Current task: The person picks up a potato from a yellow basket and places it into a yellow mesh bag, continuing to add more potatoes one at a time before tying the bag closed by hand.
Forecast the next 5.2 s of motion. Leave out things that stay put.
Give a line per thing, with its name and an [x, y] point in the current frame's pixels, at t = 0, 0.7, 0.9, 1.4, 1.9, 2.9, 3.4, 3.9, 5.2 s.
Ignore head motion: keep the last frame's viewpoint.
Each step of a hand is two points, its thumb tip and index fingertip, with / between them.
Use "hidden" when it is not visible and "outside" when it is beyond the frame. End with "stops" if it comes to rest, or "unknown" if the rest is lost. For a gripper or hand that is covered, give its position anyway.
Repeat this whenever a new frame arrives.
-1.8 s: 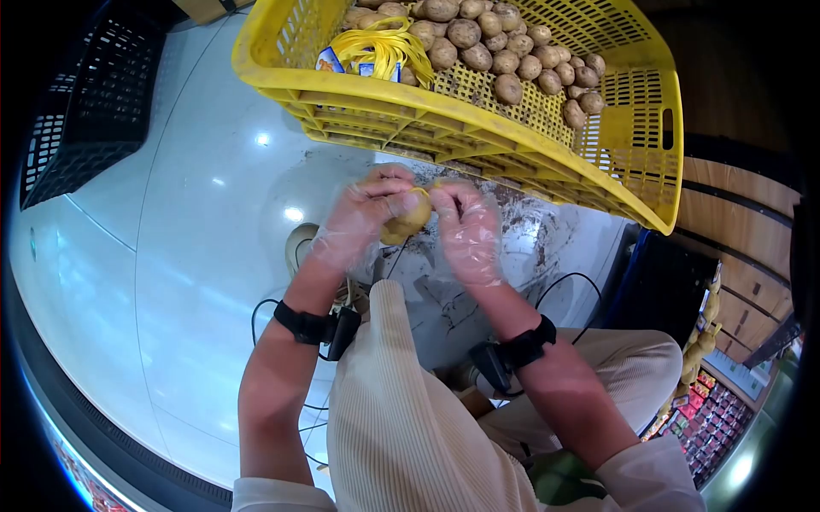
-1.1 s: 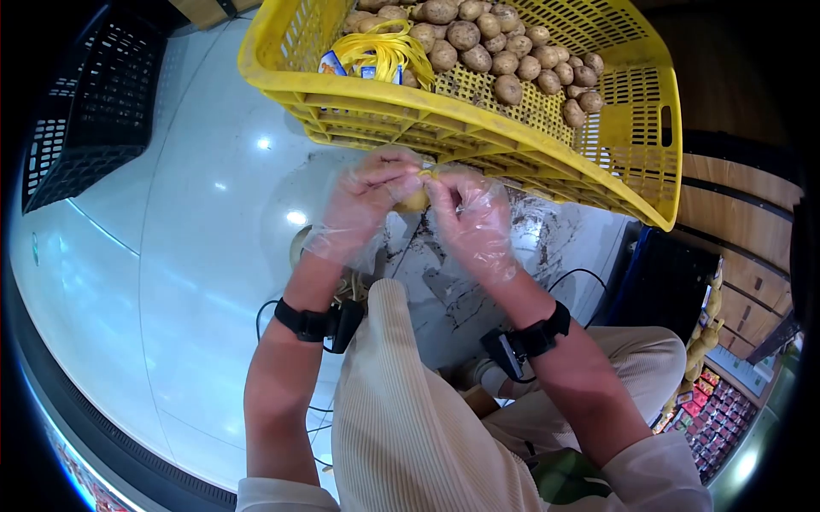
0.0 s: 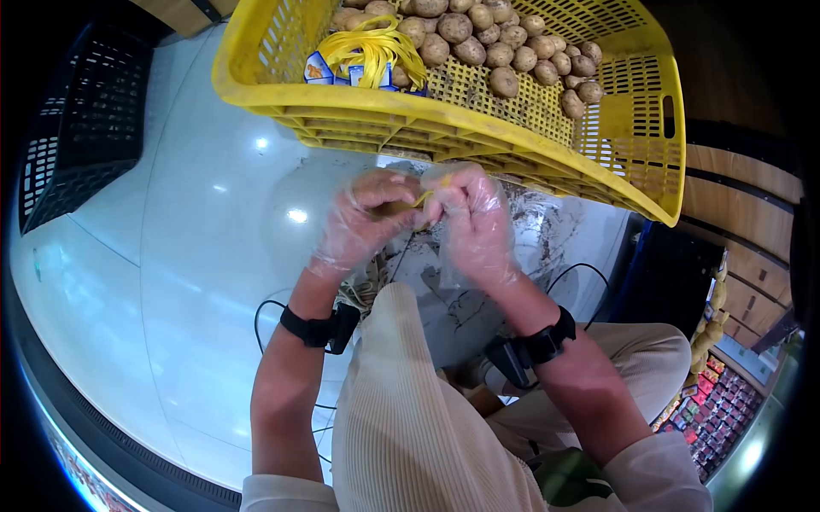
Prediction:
yellow mesh bag of potatoes: [402, 209] [393, 208] [396, 206] [398, 197] [384, 206] [408, 209] [406, 209] stops
left hand: [416, 215]/[410, 196] [392, 196]/[396, 179] [399, 194]/[404, 171] [406, 206]/[399, 166] [405, 214]/[405, 183] [415, 203]/[414, 188] [413, 196]/[413, 181] [405, 194]/[405, 181] [392, 181]/[392, 173]
right hand: [440, 186]/[435, 188] [414, 169]/[413, 173] [415, 171]/[411, 171] [419, 174]/[424, 173] [411, 204]/[407, 199] [425, 197]/[432, 186] [425, 195]/[432, 182] [418, 192]/[420, 186] [414, 187]/[413, 176]

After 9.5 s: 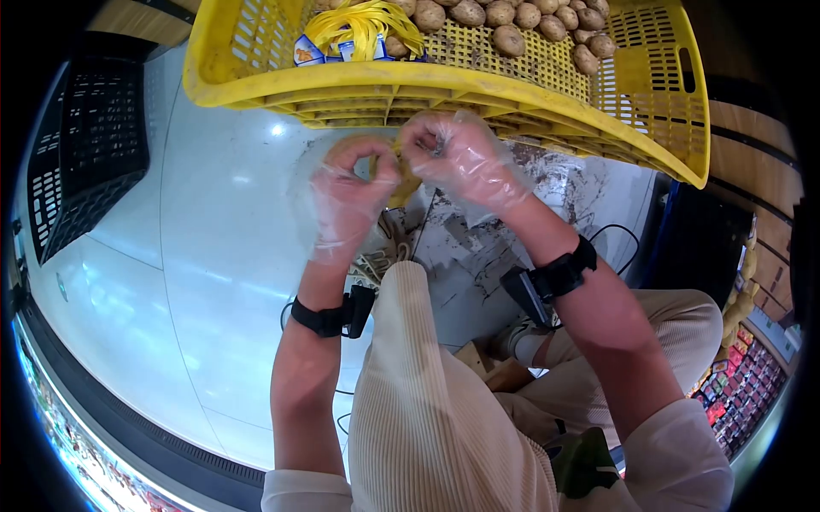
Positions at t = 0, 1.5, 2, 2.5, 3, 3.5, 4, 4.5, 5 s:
left hand: [389, 154]/[384, 145] [375, 143]/[375, 137] [379, 145]/[379, 140] [381, 154]/[378, 151] [388, 162]/[387, 153] [388, 156]/[385, 149] [390, 161]/[388, 153] [393, 161]/[394, 154] [396, 165]/[395, 159]
right hand: [407, 152]/[405, 145] [395, 145]/[396, 142] [394, 142]/[403, 144] [402, 152]/[408, 146] [406, 157]/[415, 154] [407, 154]/[418, 149] [410, 164]/[416, 159] [406, 157]/[420, 150] [416, 166]/[426, 162]

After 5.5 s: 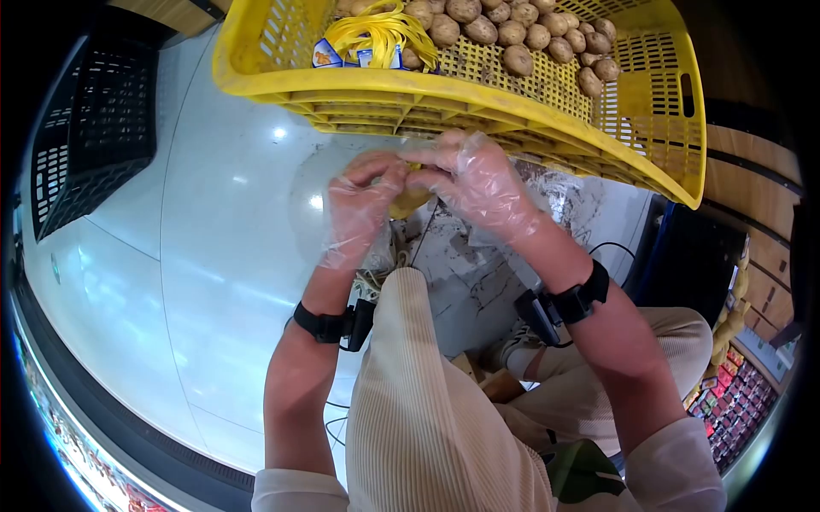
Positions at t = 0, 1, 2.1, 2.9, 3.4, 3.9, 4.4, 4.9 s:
left hand: [400, 168]/[400, 163] [399, 164]/[401, 153] [395, 169]/[397, 165] [415, 179]/[408, 161] [422, 179]/[424, 162] [412, 158]/[421, 150] [403, 154]/[406, 154] [428, 180]/[419, 163]
right hand: [420, 178]/[415, 159] [416, 166]/[413, 159] [419, 170]/[411, 165] [421, 161]/[415, 162] [424, 163]/[420, 161] [425, 156]/[424, 156] [416, 150]/[417, 149] [425, 166]/[430, 164]

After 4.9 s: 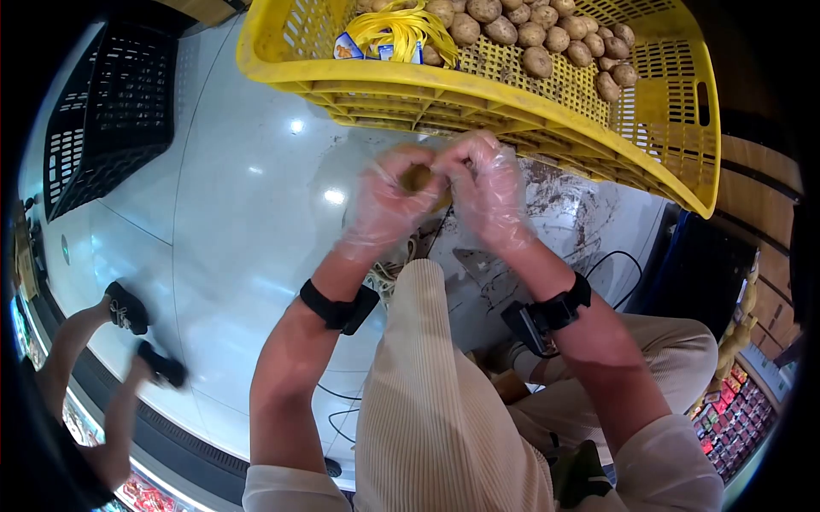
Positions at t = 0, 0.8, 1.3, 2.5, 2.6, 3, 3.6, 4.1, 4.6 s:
yellow mesh bag of potatoes: [425, 187] [439, 199] [452, 196] [457, 205] [458, 204] [459, 203] [457, 204] [460, 208] [456, 211]
left hand: [445, 175]/[437, 159] [462, 204]/[445, 162] [469, 195]/[463, 164] [487, 213]/[483, 188] [491, 209]/[483, 189] [490, 203]/[484, 194] [481, 201]/[486, 192] [483, 204]/[476, 198] [483, 213]/[482, 198]
right hand: [443, 161]/[448, 160] [448, 165]/[451, 167] [474, 175]/[482, 169] [494, 181]/[497, 204] [492, 192]/[497, 210] [492, 193]/[494, 208] [495, 193]/[504, 214] [496, 192]/[502, 217] [495, 197]/[496, 212]

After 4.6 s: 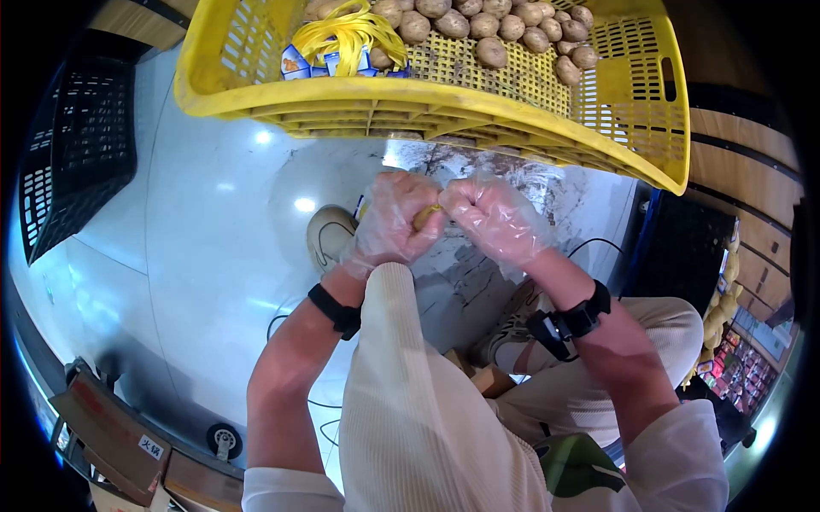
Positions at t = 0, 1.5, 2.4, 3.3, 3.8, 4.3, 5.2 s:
yellow mesh bag of potatoes: [413, 215] [396, 203] [407, 209] [419, 205] [418, 207] [412, 208] [430, 199]
left hand: [441, 214]/[438, 199] [450, 201]/[446, 187] [462, 228]/[463, 212] [477, 224]/[475, 204] [465, 222]/[463, 213] [454, 229]/[454, 217] [475, 227]/[476, 210]
right hand: [450, 197]/[454, 212] [456, 182]/[456, 202] [476, 225]/[486, 242] [485, 204]/[482, 224] [478, 209]/[482, 227] [467, 224]/[460, 228] [487, 207]/[489, 227]

